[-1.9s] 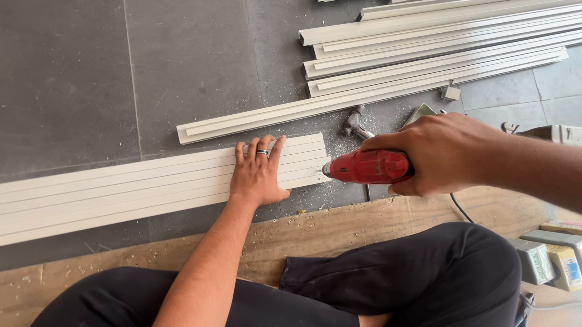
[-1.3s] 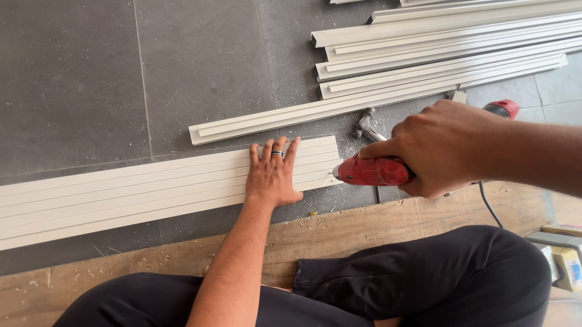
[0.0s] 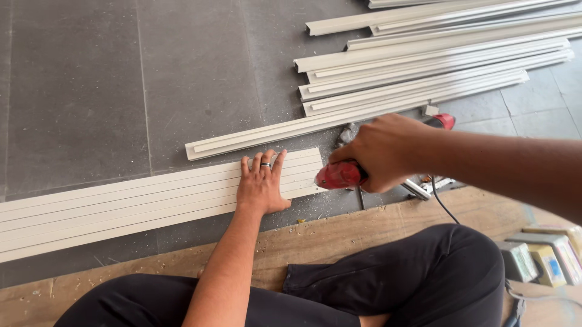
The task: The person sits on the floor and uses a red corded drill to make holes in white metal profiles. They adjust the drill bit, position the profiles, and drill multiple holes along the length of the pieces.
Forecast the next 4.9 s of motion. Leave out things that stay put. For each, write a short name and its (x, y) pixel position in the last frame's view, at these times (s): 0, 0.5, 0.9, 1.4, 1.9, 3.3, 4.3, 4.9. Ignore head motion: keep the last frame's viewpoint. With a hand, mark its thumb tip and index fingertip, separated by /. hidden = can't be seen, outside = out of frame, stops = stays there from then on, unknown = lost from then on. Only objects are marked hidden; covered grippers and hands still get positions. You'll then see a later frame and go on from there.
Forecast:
red corded drill: (353, 173) (388, 164) (354, 224) (338, 243) (334, 244) (323, 264) (323, 254) (324, 257)
steel twist drill bit: hidden hidden (304, 151) (277, 176) (273, 176) (302, 190) (291, 179) (295, 182)
left hand: (284, 209)/(281, 151) (284, 208)/(280, 151) (314, 175)/(328, 175) (312, 183)/(310, 205) (309, 185)/(305, 200) (328, 230)/(319, 234) (308, 228)/(314, 218) (325, 223)/(318, 224)
right hand: (368, 186)/(338, 163) (405, 190)/(369, 148) (361, 256)/(367, 232) (348, 269)/(353, 234) (348, 269)/(353, 224) (364, 232)/(348, 197) (289, 187)/(288, 191) (290, 170)/(290, 169)

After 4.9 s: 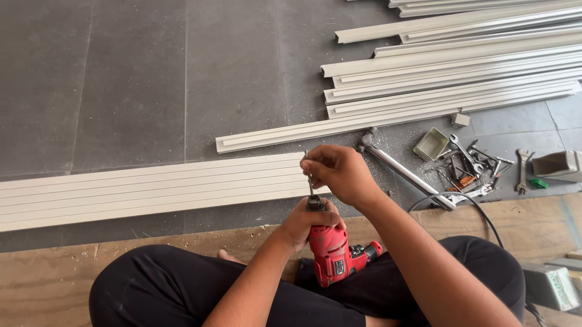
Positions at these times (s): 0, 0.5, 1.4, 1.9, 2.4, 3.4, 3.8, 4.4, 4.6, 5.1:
red corded drill: (332, 252) (328, 247) (324, 237) (323, 236) (327, 235) (320, 231) stops
steel twist drill bit: (309, 177) (302, 175) (296, 166) (293, 165) (296, 162) (264, 147) stops
left hand: (336, 219)/(330, 220) (328, 199)/(325, 207) (291, 167)/(303, 178) (289, 165)/(298, 175) (293, 166)/(302, 175) (256, 149)/(274, 159) (257, 152)/(274, 164) (258, 155)/(276, 166) stops
right hand: (305, 165)/(306, 166) (299, 176)/(301, 174) (336, 204)/(339, 194) (343, 231)/(344, 230) (349, 272)/(353, 244) (348, 249)/(350, 223) (347, 249)/(349, 220) (351, 249)/(351, 215) (349, 246)/(353, 229) (350, 246)/(351, 226)

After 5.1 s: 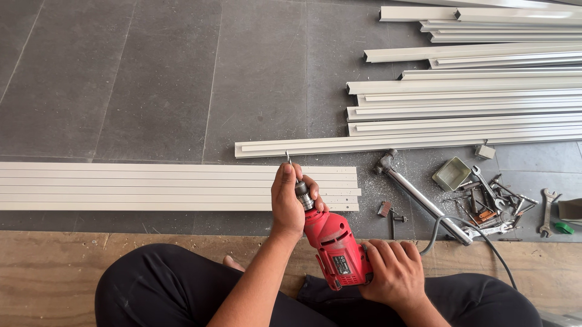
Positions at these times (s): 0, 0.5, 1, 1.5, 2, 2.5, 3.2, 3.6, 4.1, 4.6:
red corded drill: (336, 247) (335, 246) (334, 245) (334, 245) (333, 240) (334, 259) (333, 257) (330, 259) stops
steel twist drill bit: (289, 161) (289, 166) (292, 165) (292, 164) (298, 162) (322, 178) (319, 177) (316, 181) (318, 184) (307, 195)
black T-shaped chuck key: (395, 221) (395, 221) (395, 221) (395, 221) (395, 221) (395, 216) (337, 201) (333, 200) hidden hidden
left hand: (284, 165)/(300, 177) (314, 178)/(313, 182) (326, 188)/(316, 200) (323, 186)/(317, 198) (321, 184)/(320, 196) (344, 209)/(334, 214) (330, 210)/(331, 204) (327, 211)/(328, 208) (333, 223)/(331, 223) (319, 213)/(325, 209)
right hand: (362, 266)/(366, 246) (365, 266)/(365, 244) (364, 267)/(367, 252) (358, 269)/(366, 253) (356, 278)/(364, 248) (381, 227)/(398, 214) (337, 206)/(337, 195) (336, 204)/(333, 194) (307, 209)/(311, 188) (307, 219)/(299, 212)

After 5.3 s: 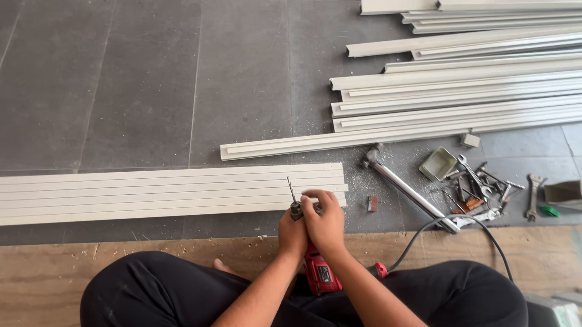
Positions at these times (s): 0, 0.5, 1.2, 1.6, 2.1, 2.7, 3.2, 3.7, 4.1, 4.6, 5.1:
red corded drill: (319, 268) (331, 252) (331, 260) (329, 263) (323, 257) (323, 264) (324, 257) (329, 256) (331, 255) (329, 262) (330, 260)
steel twist drill bit: (291, 189) (315, 176) (308, 184) (313, 190) (302, 192) (296, 198) (300, 188) (300, 184) (304, 181) stops
black T-shaped chuck key: (316, 207) (342, 198) (316, 204) (313, 206) (309, 209) (305, 212) (352, 213) (342, 214) (324, 201) hidden hidden
left hand: (305, 210)/(309, 211) (326, 204)/(319, 200) (324, 219)/(318, 206) (326, 233)/(326, 213) (293, 193)/(317, 195) (281, 198)/(314, 203) (302, 210)/(313, 199) (324, 206)/(299, 205) (319, 216)/(315, 199) (327, 225)/(316, 203) (325, 230)/(323, 202)
right hand: (304, 202)/(305, 193) (344, 200)/(342, 190) (325, 212)/(317, 203) (321, 226)/(308, 178) (311, 232)/(299, 209) (300, 234)/(296, 210) (354, 199)/(343, 194) (334, 218)/(338, 205) (321, 205)/(324, 197) (316, 220)/(317, 209) (303, 220)/(293, 172)

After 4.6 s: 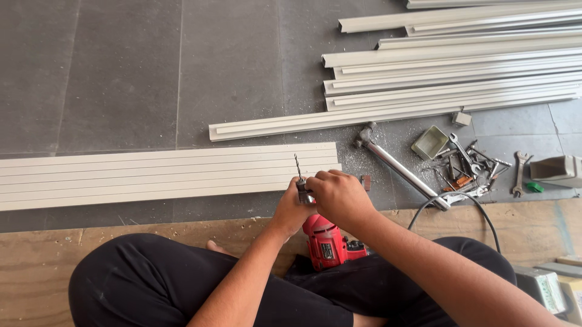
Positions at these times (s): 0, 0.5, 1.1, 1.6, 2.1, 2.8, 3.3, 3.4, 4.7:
red corded drill: (326, 242) (327, 240) (329, 242) (327, 231) (327, 226) (326, 227) (329, 231) (329, 231) (323, 233)
steel twist drill bit: (297, 166) (301, 167) (301, 165) (297, 158) (304, 155) (303, 157) (300, 162) (300, 162) (300, 168)
black T-shaped chuck key: hidden hidden hidden (349, 183) (315, 173) (308, 176) (303, 178) (301, 179) hidden
left hand: (324, 205)/(312, 184) (322, 211)/(319, 183) (315, 204)/(315, 188) (318, 187)/(308, 184) (313, 185)/(313, 174) (290, 165)/(289, 158) (271, 137)/(295, 154) (273, 143)/(297, 159) (293, 171)/(312, 191)
right hand: (313, 201)/(315, 189) (300, 201)/(289, 154) (306, 181)/(300, 173) (341, 187)/(344, 176) (316, 176)/(316, 169) (324, 184)/(312, 176) (321, 188)/(313, 182) (321, 188)/(313, 182) (315, 183)/(312, 156)

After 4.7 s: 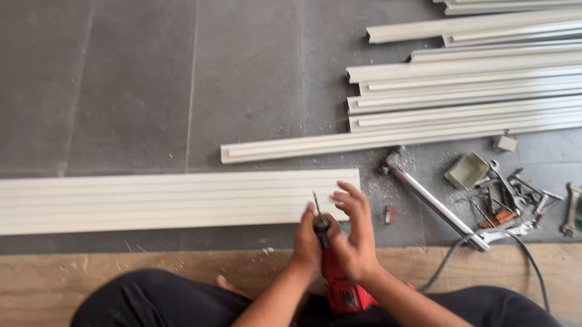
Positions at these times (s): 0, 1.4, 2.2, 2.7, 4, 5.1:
red corded drill: (341, 280) (348, 275) (346, 280) (347, 288) (351, 273) (350, 282)
left hand: (310, 205)/(330, 230) (339, 231)/(331, 216) (326, 231)/(328, 220) (316, 230)/(323, 225) (340, 225)/(332, 211) (322, 235)/(333, 217)
right hand: (334, 228)/(333, 197) (338, 229)/(336, 221) (333, 242)/(324, 227) (326, 242)/(319, 232) (347, 227)/(341, 218) (329, 230)/(333, 220)

